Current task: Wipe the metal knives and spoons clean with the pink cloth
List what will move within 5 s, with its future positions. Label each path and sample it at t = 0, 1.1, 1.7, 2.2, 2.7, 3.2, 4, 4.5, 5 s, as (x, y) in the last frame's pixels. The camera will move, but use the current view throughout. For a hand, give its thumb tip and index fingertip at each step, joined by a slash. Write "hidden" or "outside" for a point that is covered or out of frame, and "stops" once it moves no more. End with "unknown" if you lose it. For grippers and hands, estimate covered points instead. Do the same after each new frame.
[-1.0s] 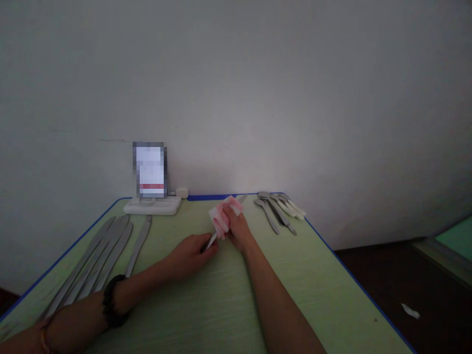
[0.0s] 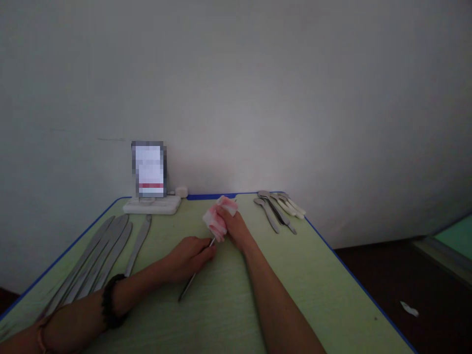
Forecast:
metal table knife: (209, 247) (210, 246) (216, 243) (224, 237) (225, 235) (232, 236) stops
pink and white cloth: (219, 217) (228, 212) (229, 212) (238, 210) (231, 214) (241, 211) (235, 212) stops
left hand: (217, 246)/(206, 261) (218, 244)/(203, 264) (219, 249)/(208, 261) (214, 258)/(206, 267) (216, 255)/(207, 262) (221, 269)/(207, 270) (221, 275)/(206, 273) stops
right hand: (218, 209)/(216, 215) (236, 196)/(225, 203) (241, 196)/(230, 202) (247, 196)/(238, 200) (238, 199)/(230, 204) (247, 198)/(242, 200) (242, 198)/(235, 199) stops

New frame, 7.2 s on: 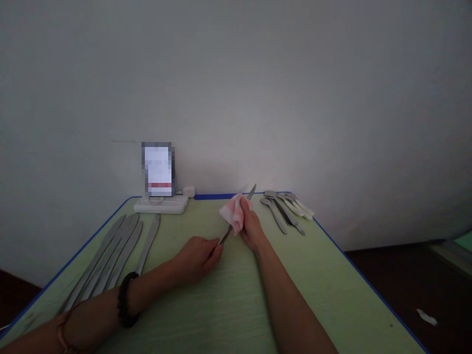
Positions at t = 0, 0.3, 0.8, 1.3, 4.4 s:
pink and white cloth: (235, 212) (225, 220) (232, 214) (228, 221) (237, 212)
left hand: (223, 245)/(215, 258) (218, 236)/(216, 244) (218, 240)/(213, 244) (222, 241)/(215, 248) (222, 247)/(218, 249)
right hand: (241, 198)/(230, 204) (228, 203)/(222, 210) (235, 201)/(229, 205) (231, 204)/(227, 208) (246, 197)/(240, 203)

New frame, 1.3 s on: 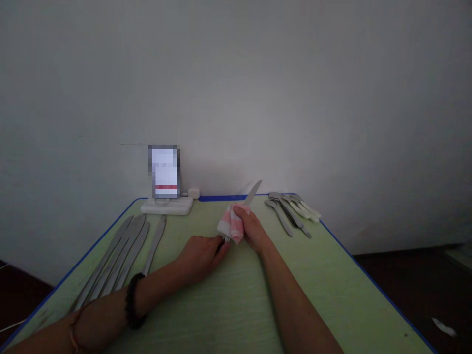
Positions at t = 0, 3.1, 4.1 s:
metal table knife: (237, 219) (238, 229) (240, 233)
pink and white cloth: (232, 223) (242, 214) (256, 212)
right hand: (236, 206)/(231, 210) (250, 199)/(244, 204) (265, 199)/(257, 200)

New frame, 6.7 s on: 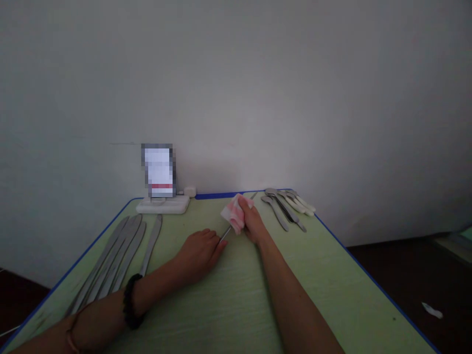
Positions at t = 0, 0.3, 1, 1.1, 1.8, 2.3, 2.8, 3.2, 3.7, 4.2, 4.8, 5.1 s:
metal table knife: (234, 224) (229, 226) (237, 228) (236, 229) (237, 233) (236, 231) (231, 223) (239, 227) (238, 218) (236, 212) (239, 209) (240, 209)
pink and white cloth: (235, 212) (232, 214) (249, 205) (248, 206) (249, 206) (258, 203) (235, 209) (252, 204) (241, 205) (232, 212) stops
left hand: (226, 242)/(218, 251) (224, 239)/(214, 256) (228, 246)/(216, 259) (228, 246)/(215, 260) (227, 254)/(218, 263) (225, 252)/(215, 264) (224, 237)/(219, 257) (227, 250)/(226, 263) (226, 242)/(221, 258) (227, 239)/(221, 255) (229, 237)/(223, 253) (225, 238)/(224, 252)
right hand: (240, 198)/(233, 205) (236, 198)/(231, 207) (258, 193)/(252, 195) (256, 193)/(250, 195) (258, 193)/(250, 196) (266, 191)/(259, 201) (241, 196)/(235, 205) (256, 192)/(253, 199) (246, 193)/(239, 200) (236, 200)/(229, 208) stops

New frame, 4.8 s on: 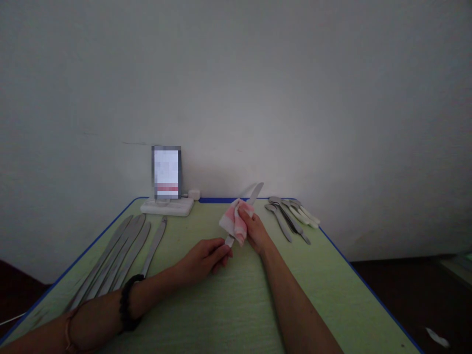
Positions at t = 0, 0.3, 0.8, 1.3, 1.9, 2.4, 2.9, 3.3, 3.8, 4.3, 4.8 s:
metal table knife: (244, 215) (245, 216) (243, 215) (243, 229) (234, 230) (231, 231) (238, 234) (241, 241) (234, 236) (233, 234) (242, 236)
pink and white cloth: (235, 220) (236, 220) (233, 222) (249, 212) (232, 220) (232, 220) (237, 218) (241, 216) (236, 218) (237, 216) (257, 214)
left hand: (233, 243)/(226, 260) (230, 245)/(227, 258) (227, 237)/(224, 252) (228, 247)/(220, 264) (223, 257)/(218, 262) (225, 257)/(219, 261) (229, 260)/(223, 263) (230, 257)/(226, 264) (231, 272)/(240, 247) (227, 262)/(234, 239) (227, 259)/(237, 242)
right hand: (240, 209)/(233, 217) (240, 208)/(234, 214) (237, 210)/(231, 217) (255, 198)/(247, 204) (238, 206)/(230, 212) (236, 207)/(230, 213) unknown

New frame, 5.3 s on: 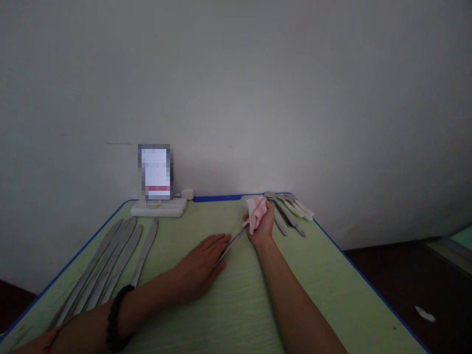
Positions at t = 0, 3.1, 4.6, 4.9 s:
metal table knife: (240, 233) (228, 233) (233, 230) (234, 227)
pink and white cloth: (255, 211) (228, 216) (234, 211) (241, 208)
left hand: (224, 263)/(233, 242) (227, 265)/(229, 237) (217, 265)/(229, 237) (217, 256)/(225, 237)
right hand: (264, 199)/(258, 204) (233, 205)/(227, 210) (240, 196)/(232, 201) (249, 194)/(240, 198)

